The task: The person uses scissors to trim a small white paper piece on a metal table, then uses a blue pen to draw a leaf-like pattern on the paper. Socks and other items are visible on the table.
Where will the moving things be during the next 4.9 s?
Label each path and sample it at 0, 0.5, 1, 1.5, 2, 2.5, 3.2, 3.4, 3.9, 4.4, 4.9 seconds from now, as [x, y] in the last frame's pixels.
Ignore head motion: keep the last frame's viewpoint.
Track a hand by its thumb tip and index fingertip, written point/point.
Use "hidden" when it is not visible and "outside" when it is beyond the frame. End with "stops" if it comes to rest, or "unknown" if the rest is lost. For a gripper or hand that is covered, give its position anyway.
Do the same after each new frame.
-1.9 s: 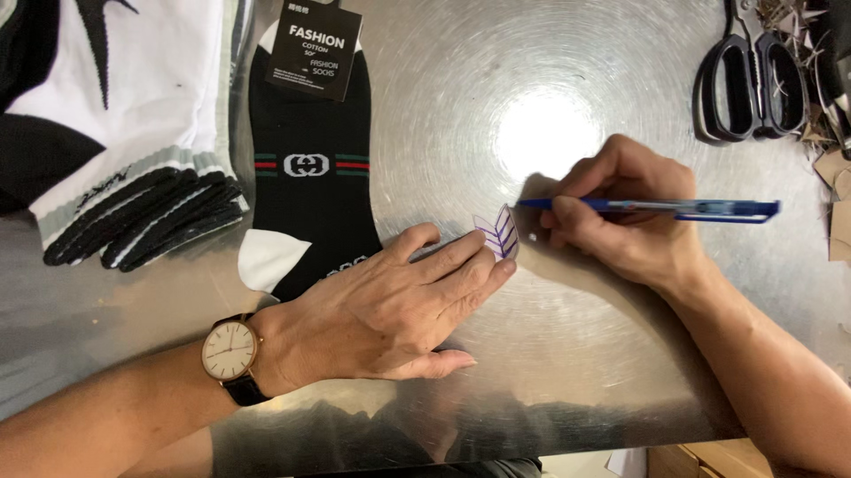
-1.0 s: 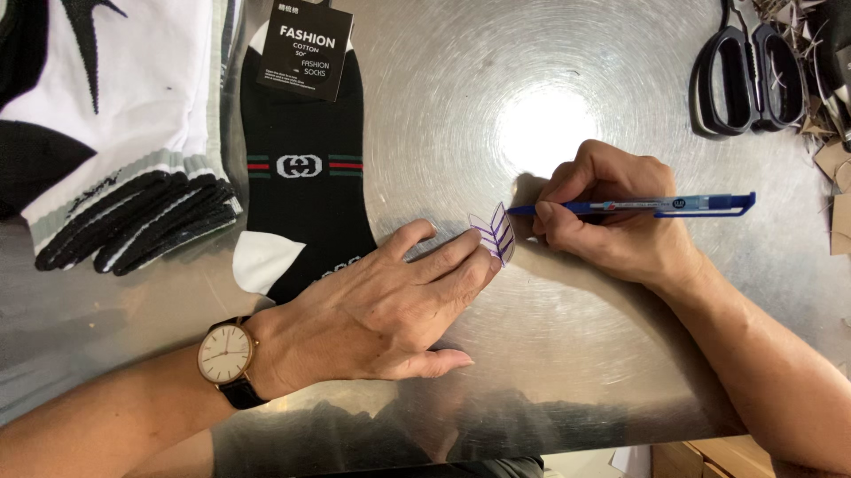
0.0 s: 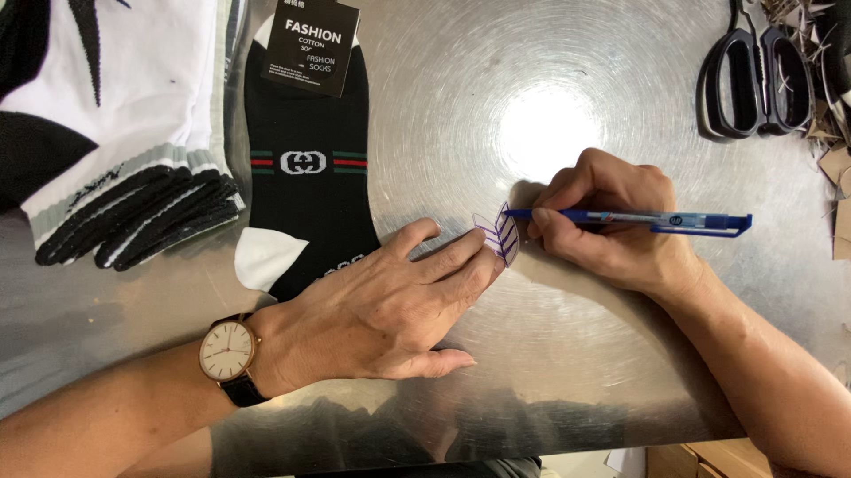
left hand: [468, 373]/[493, 263] [468, 373]/[491, 266] [467, 374]/[496, 264] [468, 371]/[493, 264] [470, 369]/[495, 260] [472, 367]/[495, 261] [479, 364]/[497, 258] [478, 365]/[496, 259] [477, 363]/[496, 258] [477, 362]/[495, 260] [490, 375]/[496, 253]
right hand: [541, 214]/[560, 215] [539, 220]/[559, 218] [551, 206]/[569, 207] [549, 215]/[569, 215] [550, 220]/[567, 221] [550, 225]/[573, 227] [549, 233]/[570, 237] [547, 229]/[567, 230] [546, 229]/[569, 229] [548, 232]/[565, 231] [544, 240]/[568, 239]

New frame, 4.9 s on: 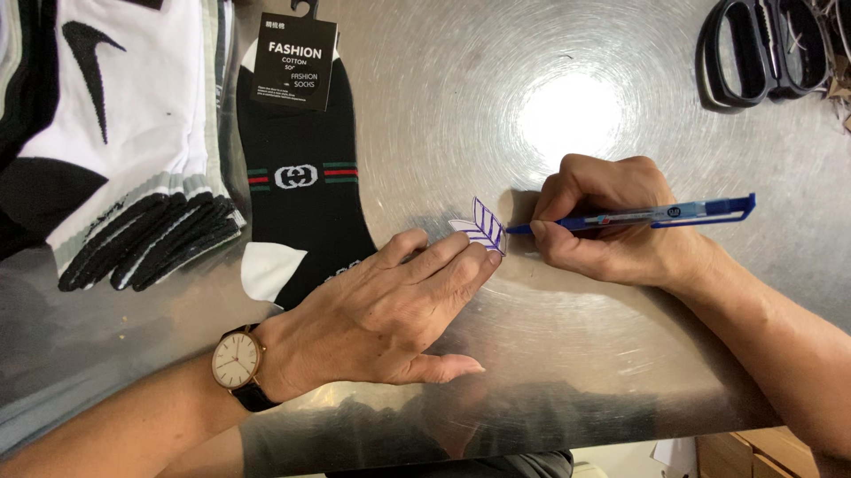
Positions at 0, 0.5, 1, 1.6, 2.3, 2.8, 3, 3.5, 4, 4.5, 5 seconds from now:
blue ballpoint pen: [629, 218] [630, 223] [627, 225] [629, 229] [643, 204] [630, 221] [623, 223] [622, 220] [620, 217] [618, 214] [614, 212]
small white paper with leaf pattern: [483, 227] [482, 226] [480, 226] [479, 226] [485, 230] [493, 244] stops
left hand: [481, 375]/[483, 251] [480, 374]/[476, 254] [477, 375]/[476, 251] [475, 374]/[474, 254] [474, 379]/[476, 258] [470, 386]/[479, 269] [472, 387]/[477, 269] [469, 382]/[467, 279] stops
right hand: [534, 234]/[560, 231] [531, 242]/[561, 239] [530, 245]/[558, 242] [530, 253]/[561, 247] [543, 227]/[562, 220] [531, 237]/[556, 230] [528, 239]/[553, 232] [528, 232]/[549, 225] [530, 224]/[550, 218] stops

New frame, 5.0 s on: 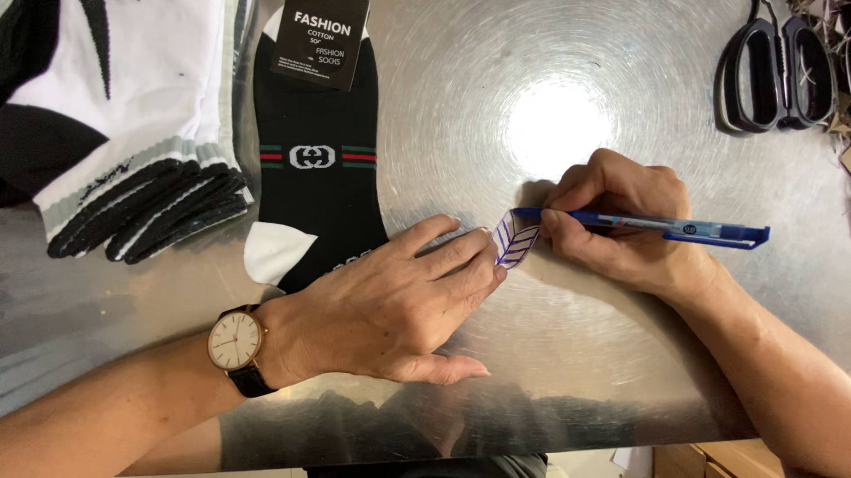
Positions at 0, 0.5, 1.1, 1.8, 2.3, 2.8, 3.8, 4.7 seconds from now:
blue ballpoint pen: [640, 223] [641, 222] [639, 230] [623, 249] [622, 256] stops
left hand: [481, 385]/[482, 276] [484, 382]/[489, 270] [482, 379]/[476, 273] [480, 381]/[473, 272] [481, 383]/[474, 272] [479, 381]/[470, 273] [479, 383]/[465, 278] [477, 383]/[458, 286]
right hand: [550, 224]/[571, 219] [551, 221]/[572, 214] [546, 218]/[568, 217] [532, 235]/[557, 227] [530, 238]/[557, 231] [527, 243]/[553, 232] [525, 249]/[551, 238] [525, 259]/[550, 246]

